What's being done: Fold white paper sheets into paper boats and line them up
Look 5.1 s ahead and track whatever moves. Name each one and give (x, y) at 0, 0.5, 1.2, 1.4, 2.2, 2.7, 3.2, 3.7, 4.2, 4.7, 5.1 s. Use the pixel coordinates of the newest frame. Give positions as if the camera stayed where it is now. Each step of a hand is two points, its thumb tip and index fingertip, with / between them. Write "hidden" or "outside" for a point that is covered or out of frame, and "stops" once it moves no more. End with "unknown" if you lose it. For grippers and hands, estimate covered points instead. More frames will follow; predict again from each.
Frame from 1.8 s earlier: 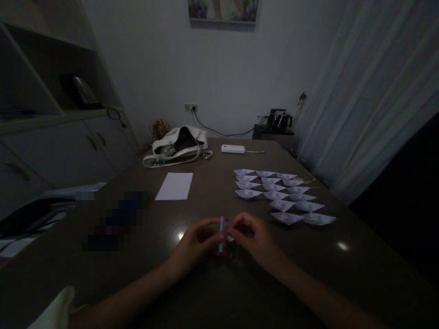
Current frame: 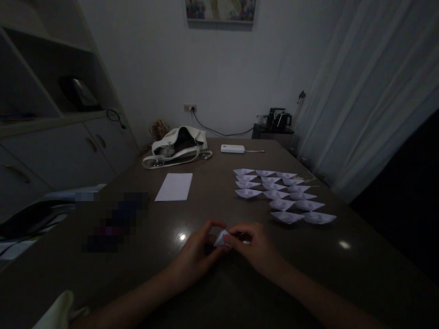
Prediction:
white paper boat: (222, 239) (225, 246) (223, 236) (225, 233) (223, 241) (225, 222) (225, 233) (222, 234) (227, 238) (228, 234) (227, 233)
left hand: (229, 246)/(226, 230) (224, 236)/(231, 240) (219, 227)/(224, 233) (222, 231)/(225, 235) (223, 233)/(224, 238) (211, 216)/(209, 219) (222, 235)/(223, 236) (227, 247)/(223, 234) (226, 240)/(228, 240) (225, 235)/(225, 228) (229, 237)/(224, 244)
right hand: (223, 236)/(221, 240) (221, 238)/(222, 243) (221, 241)/(226, 257) (223, 241)/(225, 255) (226, 231)/(228, 237) (240, 214)/(241, 219) (237, 227)/(235, 231) (236, 226)/(236, 230) (235, 228)/(234, 231) (224, 239)/(228, 234) (223, 235)/(229, 233)

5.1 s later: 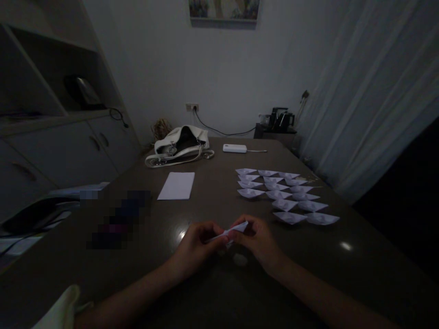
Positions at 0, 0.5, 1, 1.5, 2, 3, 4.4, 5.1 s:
white paper boat: (230, 232) (228, 228) (229, 229) (229, 232) (226, 243) (227, 239) (223, 238) (231, 250)
left hand: (231, 237)/(226, 243) (229, 234)/(227, 245) (229, 236)/(223, 250) (229, 238)/(228, 245) (230, 246)/(228, 237) (225, 242)/(231, 231) (222, 236)/(222, 240) (227, 249)/(236, 246)
right hand: (226, 234)/(232, 232) (235, 222)/(237, 229) (241, 215)/(242, 228) (240, 216)/(240, 230) (230, 228)/(233, 224) (232, 235)/(233, 223) (242, 224)/(235, 220) (237, 227)/(236, 225)

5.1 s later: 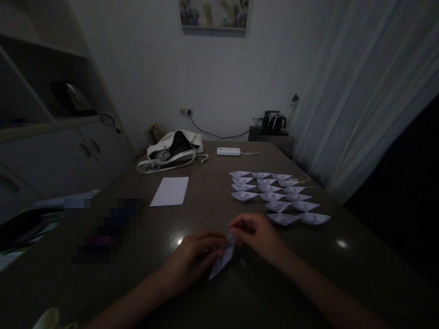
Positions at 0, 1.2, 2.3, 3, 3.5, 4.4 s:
white paper boat: (224, 255) (252, 206) stops
left hand: (221, 254)/(230, 250) (237, 209)/(240, 206) (175, 207)/(180, 194) (178, 204)/(186, 199) (178, 203)/(185, 199) (177, 201)/(182, 193)
right hand: (231, 230)/(230, 229) (288, 183)/(283, 181) (272, 193)/(268, 190) stops

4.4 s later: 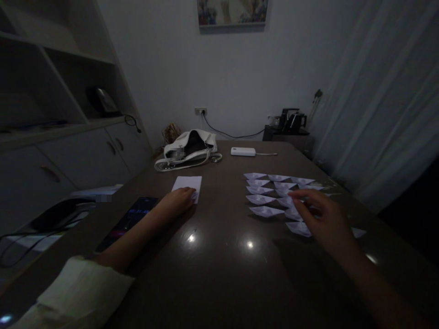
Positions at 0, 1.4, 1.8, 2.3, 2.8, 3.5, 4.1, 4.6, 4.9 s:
white paper sheet: (186, 189) (245, 227) (242, 245) (237, 249) (238, 246) (242, 254) (232, 241) (242, 262) (240, 260)
left hand: (191, 200)/(195, 192) (228, 223)/(229, 226) (225, 221)/(227, 225) (236, 229)/(233, 234) (235, 228)/(233, 233) (239, 234)/(239, 243) (228, 220)/(224, 226) (235, 236)/(230, 249) (230, 235)/(222, 249)
right hand: (293, 200)/(289, 195) (256, 226)/(255, 233) (259, 234)/(248, 234) (266, 245)/(244, 250) (260, 242)/(240, 252) (239, 234)/(244, 244) (261, 213)/(262, 222) (245, 236)/(245, 243) (244, 239)/(243, 243)

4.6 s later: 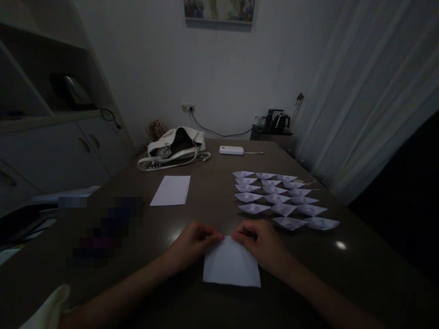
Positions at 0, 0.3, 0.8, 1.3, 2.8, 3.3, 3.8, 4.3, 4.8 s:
white paper sheet: (231, 261) (229, 260) (219, 255) (220, 257) (223, 256) (222, 255) (224, 256) (220, 251) (220, 242)
left hand: (225, 235)/(219, 249) (219, 235)/(211, 250) (213, 236)/(209, 239) (221, 228)/(213, 230) (229, 234)/(226, 250) (226, 232)/(225, 247) (227, 234)/(223, 252) (223, 231)/(221, 246) (222, 225)/(217, 239)
right hand: (234, 235)/(234, 242) (233, 238)/(232, 242) (228, 255)/(213, 242) (241, 244)/(224, 238) (231, 240)/(238, 253) (231, 234)/(238, 242) (229, 234)/(236, 225) (229, 231)/(233, 243) (223, 240)/(228, 262)

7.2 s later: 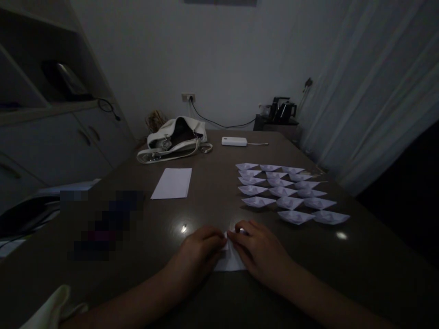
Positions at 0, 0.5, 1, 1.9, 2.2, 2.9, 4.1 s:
left hand: (217, 247)/(227, 245) (223, 255)/(230, 251) (223, 256)/(231, 256) (215, 248)/(219, 240) (220, 236)/(223, 236) (215, 248)/(226, 250) (222, 261)/(229, 252)
right hand: (235, 242)/(226, 237) (238, 244)/(228, 238) (237, 244)/(226, 237) (225, 248)/(225, 237) (225, 248)/(226, 240) (227, 247)/(229, 235) (238, 260)/(232, 259)

